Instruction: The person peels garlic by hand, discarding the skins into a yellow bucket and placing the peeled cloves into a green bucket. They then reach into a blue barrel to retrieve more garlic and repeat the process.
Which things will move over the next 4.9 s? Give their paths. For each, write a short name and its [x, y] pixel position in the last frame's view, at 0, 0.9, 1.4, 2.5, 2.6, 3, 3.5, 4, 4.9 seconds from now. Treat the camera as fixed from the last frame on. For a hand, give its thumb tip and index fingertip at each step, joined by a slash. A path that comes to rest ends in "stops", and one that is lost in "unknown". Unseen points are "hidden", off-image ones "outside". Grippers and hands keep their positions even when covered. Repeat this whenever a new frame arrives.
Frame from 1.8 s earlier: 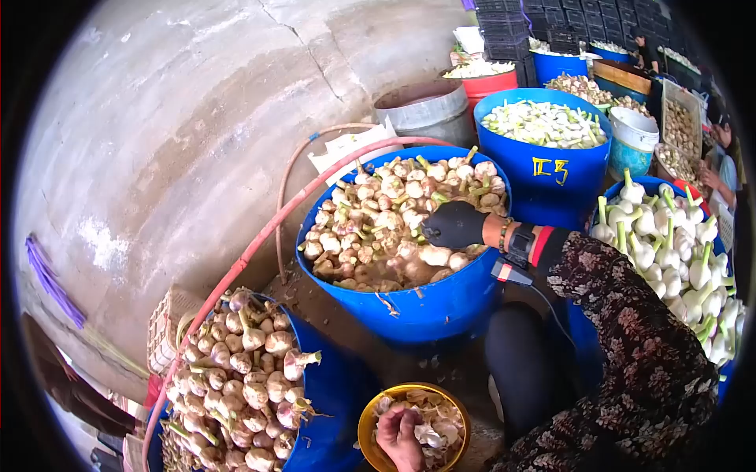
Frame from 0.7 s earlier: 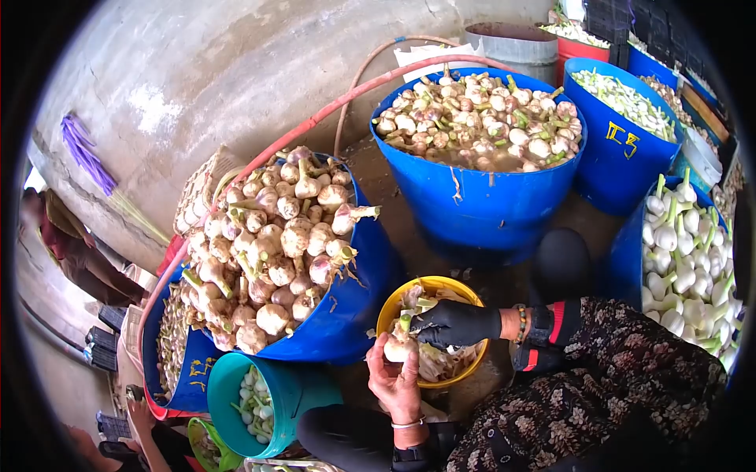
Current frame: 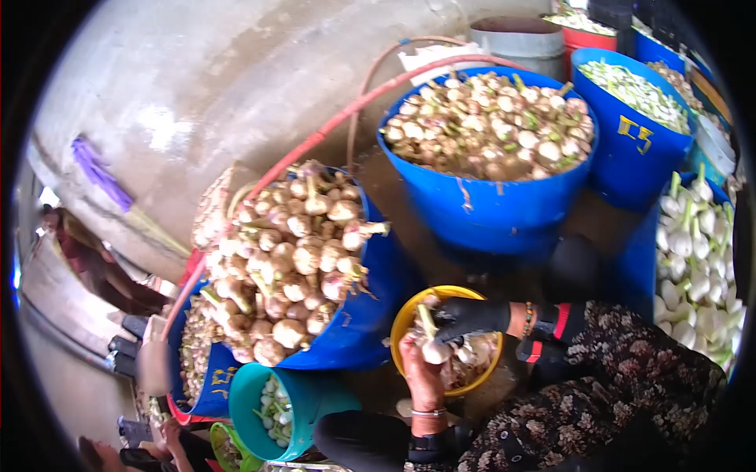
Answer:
garlic bulb with green stem: [435, 349] [431, 358] [426, 356] [423, 360] [427, 365] [405, 366] [417, 346] stops
left hand: [406, 342]/[420, 334] [437, 355]/[425, 343] [433, 357]/[409, 343] [434, 369]/[415, 345] [442, 375]/[413, 344] [407, 381]/[397, 351] [409, 363]/[414, 337] [411, 357]/[406, 338] [415, 358]/[406, 335]
right hand: [435, 343]/[421, 332] [426, 343]/[418, 338] [434, 293]/[431, 295] [427, 336]/[428, 331] [426, 326]/[427, 323] [432, 339]/[423, 330] [433, 350]/[429, 339] [428, 342]/[420, 330] [443, 308]/[434, 300]

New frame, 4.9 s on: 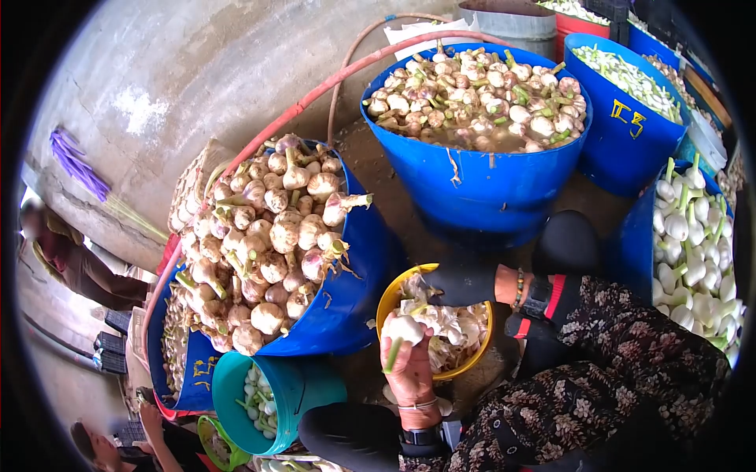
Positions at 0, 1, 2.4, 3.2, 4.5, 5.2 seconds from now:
garlic bulb with green stem: [403, 330] [413, 351] [426, 347] [346, 370] hidden hidden
left hand: [405, 342]/[393, 317] [420, 367]/[397, 340] [420, 360]/[419, 332] [341, 383]/[351, 360] unknown
right hand: [432, 287]/[422, 278] [432, 313]/[422, 307] [431, 320]/[431, 311] [432, 309]/[437, 303] unknown

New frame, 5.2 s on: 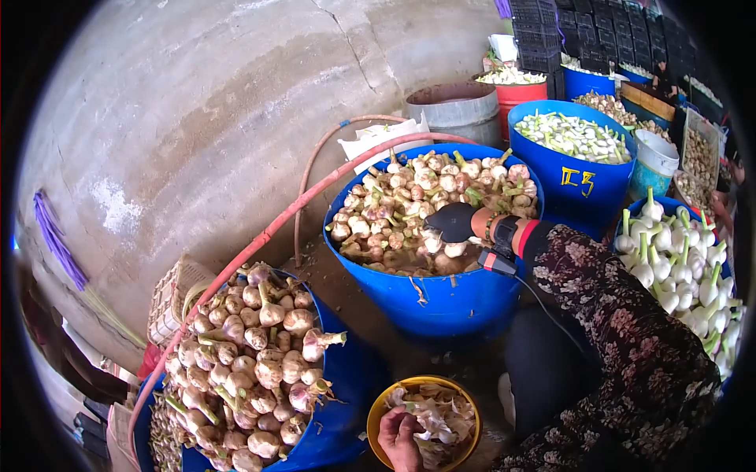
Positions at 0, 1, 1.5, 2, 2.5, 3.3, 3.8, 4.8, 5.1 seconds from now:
garlic bulb with green stem: hidden [405, 263] [380, 410] [384, 450] [385, 441] [388, 449] [396, 443] [390, 436] [382, 440]
small garlic bulb with green stem: hidden hidden [415, 433] [417, 450] [418, 466] outside hidden hidden hidden
left hand: [409, 417]/[405, 408] [407, 370]/[417, 355] [372, 405]/[388, 400] [398, 449]/[372, 439] [394, 442]/[375, 431] [362, 454]/[401, 441] [407, 437]/[386, 432] [379, 452]/[374, 454] [378, 455]/[372, 458]
right hand: [447, 235]/[436, 229] [420, 244]/[398, 235] [388, 398]/[367, 389] [388, 425]/[368, 420] [407, 431]/[390, 430] [405, 429]/[383, 415] [405, 427]/[395, 423] [407, 408]/[402, 405] [419, 425]/[399, 411]

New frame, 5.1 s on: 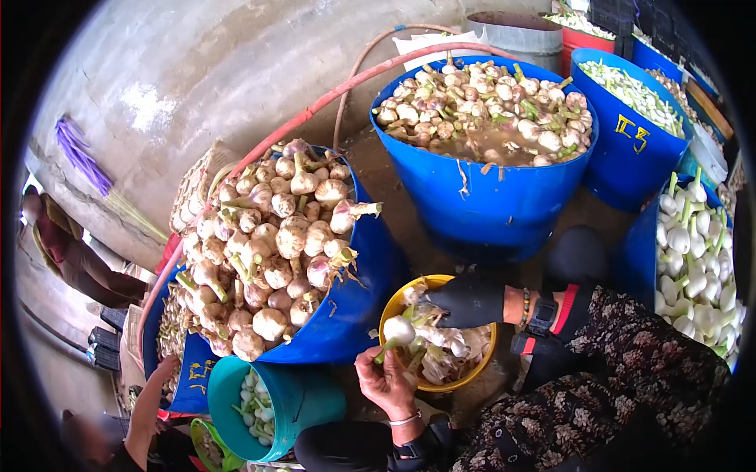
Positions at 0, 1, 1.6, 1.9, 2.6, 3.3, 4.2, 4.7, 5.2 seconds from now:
garlic bulb with green stem: [398, 332] [391, 337] [386, 328] [315, 365] hidden hidden hidden hidden hidden
small garlic bulb with green stem: hidden [407, 400] [421, 394] [363, 415] [411, 355] [407, 334] [414, 335] [404, 337] [413, 330]
left hand: [390, 349]/[383, 352] [375, 367]/[369, 365] [389, 361]/[388, 362] [317, 395]/[324, 393] [368, 349]/[375, 342] [426, 333]/[394, 326] [400, 339]/[401, 320] [409, 331]/[408, 326] [415, 330]/[406, 321]
right hand: [441, 322]/[422, 302] [448, 310]/[444, 303] [419, 327]/[400, 306] [444, 326]/[417, 318] [415, 335]/[409, 334] [431, 332]/[414, 325] [428, 324]/[410, 311] [412, 324]/[404, 320] [415, 309]/[412, 309]

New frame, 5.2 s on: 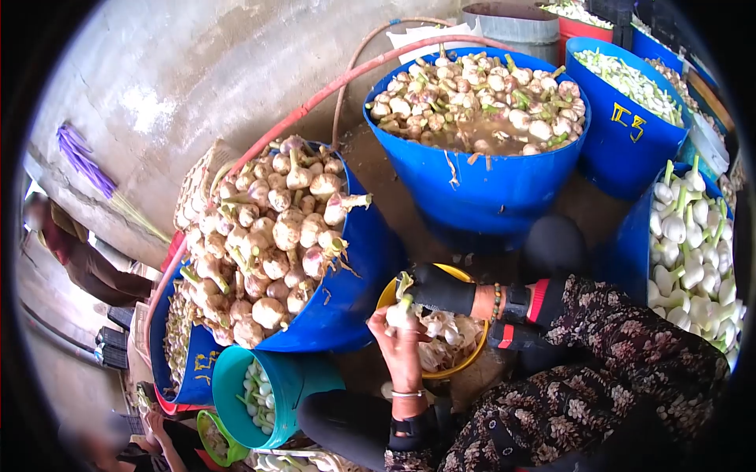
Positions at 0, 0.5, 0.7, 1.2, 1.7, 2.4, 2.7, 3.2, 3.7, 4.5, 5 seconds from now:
small garlic bulb with green stem: [400, 316] [399, 321] [393, 323] [398, 322] [392, 323] [411, 332] [415, 339] [403, 333] [399, 332] [399, 336] [428, 338]
left hand: [402, 316]/[395, 308] [408, 330]/[389, 309] [404, 333]/[379, 312] [406, 331]/[384, 313] [388, 339]/[379, 308] [403, 339]/[399, 318] [404, 342]/[402, 320] [383, 336]/[388, 320] [381, 335]/[386, 321] [382, 338]/[383, 327] [438, 343]/[388, 311]
right hand: [404, 296]/[400, 296] [425, 303]/[415, 296] [430, 309]/[413, 295] [422, 314]/[412, 303] [416, 320]/[406, 305] [414, 312]/[408, 298] [409, 303]/[404, 289] [419, 329]/[406, 315] [414, 330]/[398, 315] [416, 327]/[411, 317] [406, 289]/[400, 276]

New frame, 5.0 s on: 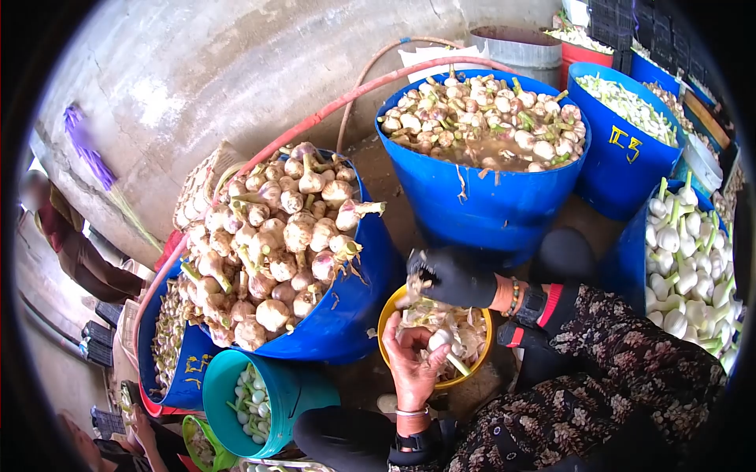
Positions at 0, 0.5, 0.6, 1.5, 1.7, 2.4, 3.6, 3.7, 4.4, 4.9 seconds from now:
small garlic bulb with green stem: [441, 342] [399, 343] [391, 348] hidden hidden hidden hidden hidden hidden hidden
purplish garlic bulb with green stem: hidden hidden hidden hidden hidden hidden [400, 325] [401, 323] [409, 319] [418, 322]
left hand: [450, 347]/[401, 315] [378, 345]/[381, 327] [371, 349]/[377, 334] [380, 366]/[349, 350] [442, 341]/[427, 313] [437, 316]/[428, 307] [403, 328]/[380, 310] [407, 324]/[383, 308] [416, 321]/[402, 303] [438, 318]/[408, 307]
right hand: [420, 293]/[414, 280] [433, 323]/[422, 315] [436, 331]/[422, 318] [421, 335]/[401, 315] [414, 333]/[394, 308] [495, 125]/[494, 123] [413, 323]/[400, 320] [416, 319]/[403, 317] [418, 304]/[410, 300] [417, 305]/[410, 302]

